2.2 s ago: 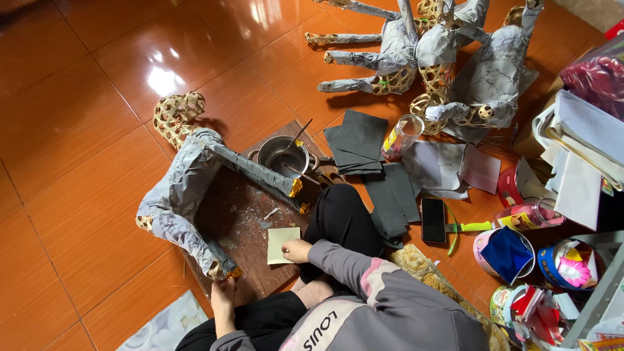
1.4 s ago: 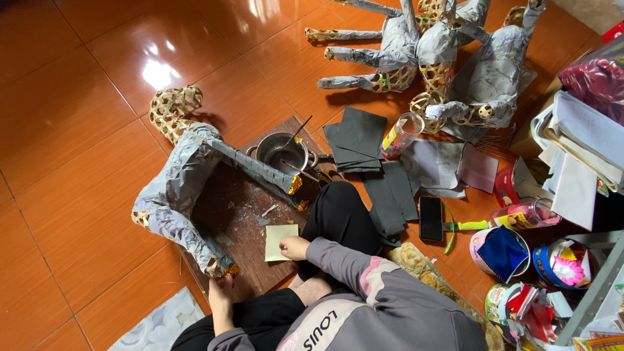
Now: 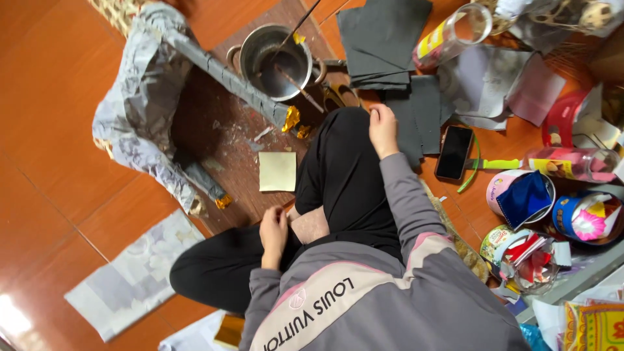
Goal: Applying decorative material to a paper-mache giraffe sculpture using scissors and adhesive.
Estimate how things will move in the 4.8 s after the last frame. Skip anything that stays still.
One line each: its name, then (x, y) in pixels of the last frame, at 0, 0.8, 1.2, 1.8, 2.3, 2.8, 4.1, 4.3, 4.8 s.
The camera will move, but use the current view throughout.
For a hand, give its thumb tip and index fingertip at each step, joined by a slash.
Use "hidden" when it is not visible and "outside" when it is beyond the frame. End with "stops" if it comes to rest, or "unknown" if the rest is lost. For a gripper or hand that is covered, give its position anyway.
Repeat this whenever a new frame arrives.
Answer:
paper-mache giraffe sculpture with gold hooves: (144, 83) (144, 83) (144, 83) (144, 83) (144, 83) (144, 83) (151, 107) (151, 103) (153, 109)
gold foil square with pale backing: (277, 172) (277, 166) (275, 187) (208, 217) (178, 232) (179, 226) (220, 219) (221, 224) (215, 223)
left hand: (283, 211)/(282, 208) (275, 185)/(257, 182) (276, 187)/(271, 186) (204, 213)/(209, 203) (174, 223)/(196, 204) (193, 211)/(198, 203) (210, 200)/(205, 196) (211, 195)/(207, 192) (204, 201)/(201, 190)
right hand: (374, 110)/(371, 107) (292, 158)/(291, 159) (265, 183)/(256, 155) (210, 217)/(215, 211) (184, 230)/(187, 227) (180, 215)/(184, 214) (227, 221)/(230, 206) (217, 210)/(225, 204) (207, 208)/(211, 203)

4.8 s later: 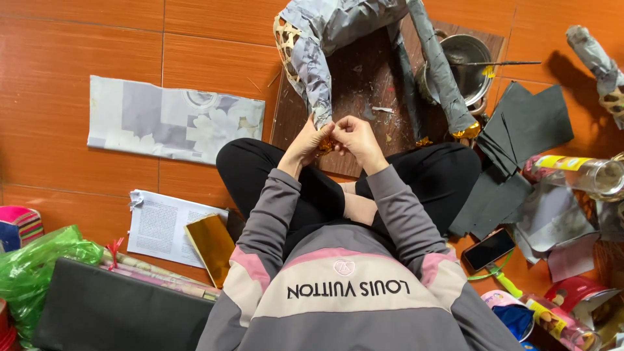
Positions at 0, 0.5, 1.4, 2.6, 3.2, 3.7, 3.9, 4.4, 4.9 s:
paper-mache giraffe sculpture with gold hooves: (346, 17) (340, 23) (369, 12) (336, 20) stops
long dark gray paper strip: hidden hidden hidden (507, 215) (477, 208) (401, 171) (383, 169) (400, 174) (434, 215)
long dark gray paper strip: hidden hidden hidden (495, 216) (483, 213) (425, 186) (387, 174) (415, 181) (444, 224)
left hand: (337, 121)/(326, 110) (340, 124)/(330, 116) (333, 136)/(333, 115) (334, 110)/(336, 102) (411, 204)/(423, 167) (369, 154)/(370, 149) (366, 161)/(369, 155) (354, 156)/(355, 149) (377, 172)/(379, 170)
right hand: (331, 128)/(334, 128) (342, 129)/(338, 112) (460, 173)/(465, 168) (525, 238)/(531, 227) (447, 185)/(438, 167) outside (417, 181)/(418, 177) (425, 197)/(452, 192) (544, 227)/(563, 225)

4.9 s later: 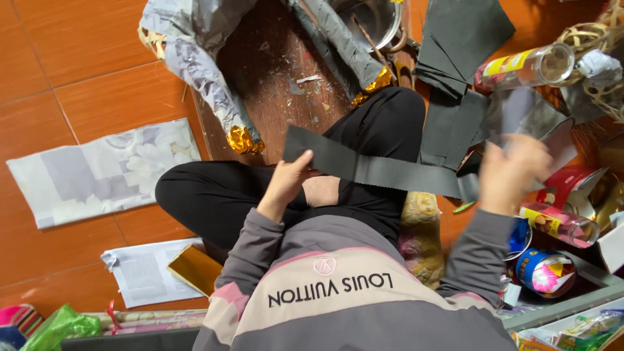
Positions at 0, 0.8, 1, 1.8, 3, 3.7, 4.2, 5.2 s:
long dark gray paper strip: (385, 172) (322, 154) (307, 142) (318, 155) (340, 150) (345, 149) (359, 132) (292, 91)
long dark gray paper strip: (400, 175) (393, 166) (407, 165) (390, 165) (369, 144) (360, 154) stops
left hand: (310, 153)/(314, 149) (310, 153)/(308, 143) (304, 155)/(302, 146) (309, 159)/(307, 147) (289, 149)/(286, 146) (278, 162)/(275, 155) (283, 131)/(296, 131) (220, 174)/(224, 164)
right hand: (490, 146)/(507, 138) (334, 137)/(330, 138) (343, 186)/(317, 177) (321, 141)/(325, 139) outside (370, 16)/(354, 4) (272, 136)/(257, 108) (255, 123)/(264, 127)

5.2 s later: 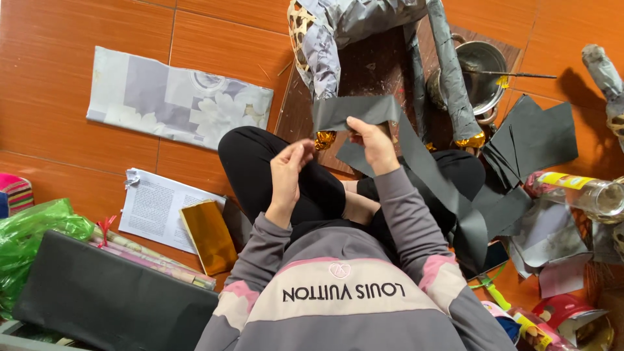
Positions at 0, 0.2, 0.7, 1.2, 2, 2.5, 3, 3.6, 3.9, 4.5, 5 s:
long dark gray paper strip: (382, 109) (378, 106) (376, 107) (375, 122) (309, 116) (263, 90) (432, 96) (366, 110) (345, 119) (314, 113) (303, 112)
left hand: (302, 146)/(308, 139) (313, 122)/(307, 106) (336, 107)/(316, 97) (345, 128)/(327, 111) (315, 125)/(284, 100) (227, 69)/(179, 60) (407, 126)/(417, 85) (346, 122)/(341, 117) (350, 124)/(332, 109) (351, 125)/(320, 101) (272, 110)/(260, 105)
right hand: (345, 119)/(348, 126) (349, 120)/(354, 124) (354, 117)/(359, 128) (350, 125)/(346, 137) (319, 110)/(323, 110) (318, 107)/(327, 98) (342, 112)/(353, 94) (379, 109)/(384, 104) (359, 115)/(354, 110) (319, 108)/(321, 105) (316, 104)/(319, 98)

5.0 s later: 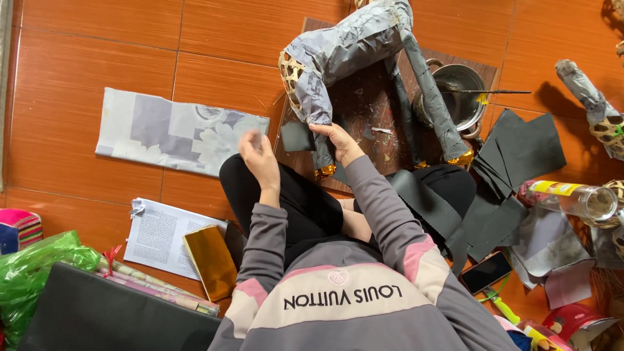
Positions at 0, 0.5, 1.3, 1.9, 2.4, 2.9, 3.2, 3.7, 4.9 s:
long dark gray paper strip: (297, 137) (300, 138) (215, 87) (400, 103) (345, 120) (357, 118) (354, 122) (317, 130) (332, 105)
left hand: (268, 136)/(256, 133) (294, 142)/(298, 154) (251, 96)/(207, 89) (328, 123)/(317, 109) (316, 127)/(322, 127) (330, 133)/(327, 134) (338, 137)/(321, 129) (341, 141)/(309, 114) (308, 109)/(305, 109)
right hand: (308, 128)/(311, 123) (308, 126)/(311, 121) (315, 148)/(333, 110) (342, 117)/(340, 122) (365, 118)/(366, 117) (383, 116)/(387, 116) (382, 136)/(384, 136) (309, 108)/(310, 119) (343, 96)/(346, 101)

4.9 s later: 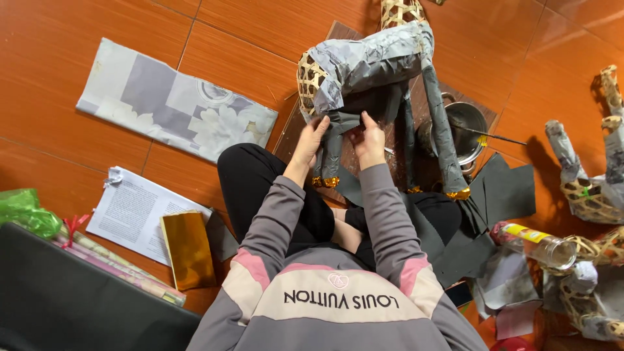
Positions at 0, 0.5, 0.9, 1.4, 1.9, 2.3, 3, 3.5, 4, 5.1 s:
long dark gray paper strip: (349, 117) (343, 129) (343, 137) (355, 122) (389, 109) (370, 111) (360, 121) (355, 127) (323, 137) (330, 137)
left hand: (327, 116)/(321, 114) (324, 141)/(324, 129) (320, 146)/(323, 135) (335, 145)/(333, 127) (338, 146)/(340, 131) (338, 147)/(342, 133) (327, 135)/(326, 135) (352, 142)/(348, 143) (357, 146)/(353, 146) (299, 98)/(303, 116)
right hand: (361, 110)/(361, 115) (327, 159)/(348, 149) (331, 158)/(345, 147) (341, 142)/(353, 125) (376, 111)/(377, 96) (364, 117)/(364, 126) (365, 126)/(369, 124) (364, 128)/(369, 129) (326, 126)/(352, 111) (319, 154)/(332, 135)

